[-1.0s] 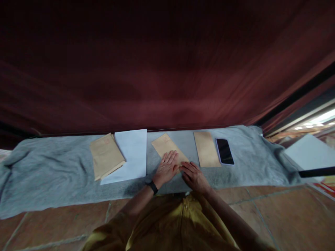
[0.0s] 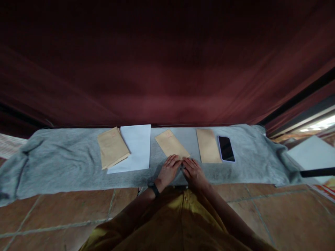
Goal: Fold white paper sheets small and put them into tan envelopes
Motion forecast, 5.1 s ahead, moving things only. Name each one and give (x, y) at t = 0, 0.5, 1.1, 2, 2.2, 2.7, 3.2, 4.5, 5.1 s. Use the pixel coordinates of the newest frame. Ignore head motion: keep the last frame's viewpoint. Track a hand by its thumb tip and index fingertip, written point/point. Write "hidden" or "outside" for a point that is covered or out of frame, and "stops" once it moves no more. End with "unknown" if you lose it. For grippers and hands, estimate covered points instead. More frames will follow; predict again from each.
tan envelope: (172, 146) (172, 147) (171, 148) (179, 145) stops
left hand: (176, 168)/(182, 162) (177, 173)/(181, 164) (174, 162)/(172, 156) (175, 160)/(170, 150) (173, 161)/(172, 152) (187, 143)/(186, 135) (189, 146)/(187, 137) (187, 176)/(188, 161) (187, 177)/(188, 163)
right hand: (185, 169)/(181, 161) (184, 166)/(183, 156) (180, 167)/(182, 156) (187, 161)/(182, 164) (184, 170)/(181, 160) (183, 170)/(181, 160) (183, 170)/(181, 160) (190, 167)/(184, 163) (181, 145)/(182, 137)

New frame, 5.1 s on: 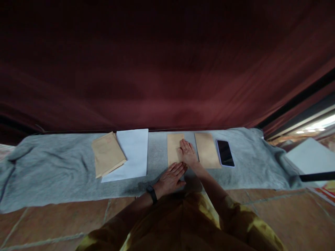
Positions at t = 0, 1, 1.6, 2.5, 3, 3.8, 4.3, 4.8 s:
left hand: (186, 184)/(187, 169) (186, 163)/(186, 153) (187, 162)/(186, 152) (184, 186)/(185, 169) (184, 186)/(185, 169) (176, 187)/(177, 171) stops
right hand: (180, 150)/(180, 141) (186, 179)/(182, 169) (187, 179)/(183, 170) (188, 181)/(185, 170) (185, 180)/(183, 169) (185, 177)/(183, 167) (178, 152)/(179, 144) (179, 158)/(181, 149)

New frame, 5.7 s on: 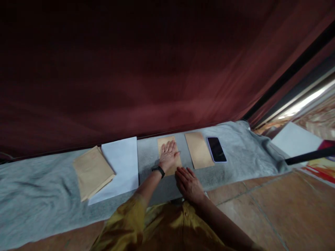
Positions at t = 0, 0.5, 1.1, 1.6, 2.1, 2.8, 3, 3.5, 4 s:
left hand: (178, 153)/(176, 144) (177, 175)/(179, 164) (167, 174)/(166, 167) (167, 172)/(160, 164) (166, 171)/(160, 166) stops
right hand: (180, 182)/(175, 173) (180, 183)/(175, 173) (181, 181)/(176, 173) (212, 159)/(221, 152) (216, 159)/(227, 150) (195, 155)/(197, 146) (194, 154)/(197, 146) (190, 148)/(192, 140) (191, 147)/(191, 139)

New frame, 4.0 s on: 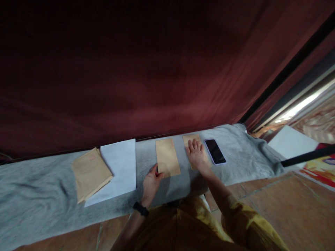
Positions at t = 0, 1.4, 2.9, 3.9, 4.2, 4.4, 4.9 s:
tan envelope: (167, 158) (166, 158) (167, 158) (166, 156) (168, 157) (180, 152) (197, 152)
left hand: (162, 173)/(158, 166) (176, 165)/(175, 156) (176, 166)/(177, 156) (173, 188)/(171, 175) stops
right hand: (188, 149)/(189, 141) (173, 183)/(171, 172) (177, 186)/(170, 177) (177, 171)/(178, 167) (179, 168)/(181, 165) (192, 164)/(194, 160) (210, 164)/(209, 160)

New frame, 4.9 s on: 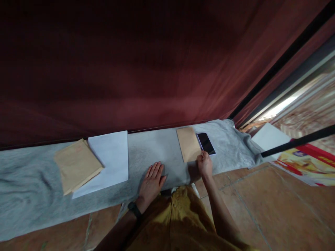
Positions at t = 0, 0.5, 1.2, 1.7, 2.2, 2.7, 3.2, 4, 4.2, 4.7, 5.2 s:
white paper sheet: (107, 161) (107, 161) (107, 161) (107, 161) (105, 163) (106, 163) (142, 155) (157, 156) stops
right hand: (201, 156)/(200, 152) (187, 158)/(189, 151) (184, 157)/(187, 149) (185, 157)/(186, 151) (184, 157)/(186, 151) (184, 158)/(187, 151) (181, 158)/(181, 151) (176, 157)/(174, 152) (177, 156)/(174, 152) (177, 155)/(173, 152) (174, 159)/(172, 152)

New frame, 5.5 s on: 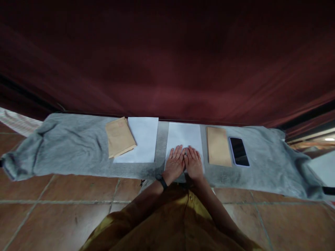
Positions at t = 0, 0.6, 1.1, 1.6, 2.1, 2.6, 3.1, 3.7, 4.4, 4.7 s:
left hand: (183, 160)/(185, 150) (184, 162)/(180, 148) (188, 166)/(188, 153) (188, 147)/(186, 137) (182, 134)/(180, 126) (181, 134)/(181, 127) (182, 134)/(182, 127) (185, 133)/(185, 127) (171, 167)/(172, 156) (168, 169)/(176, 162)
right hand: (186, 157)/(185, 149) (189, 160)/(193, 150) (189, 160)/(192, 150) (190, 160)/(193, 149) (189, 150)/(191, 142) (186, 132)/(188, 126) (179, 154)/(180, 145) (179, 157)/(180, 147) (189, 166)/(192, 155) (190, 169)/(191, 159)

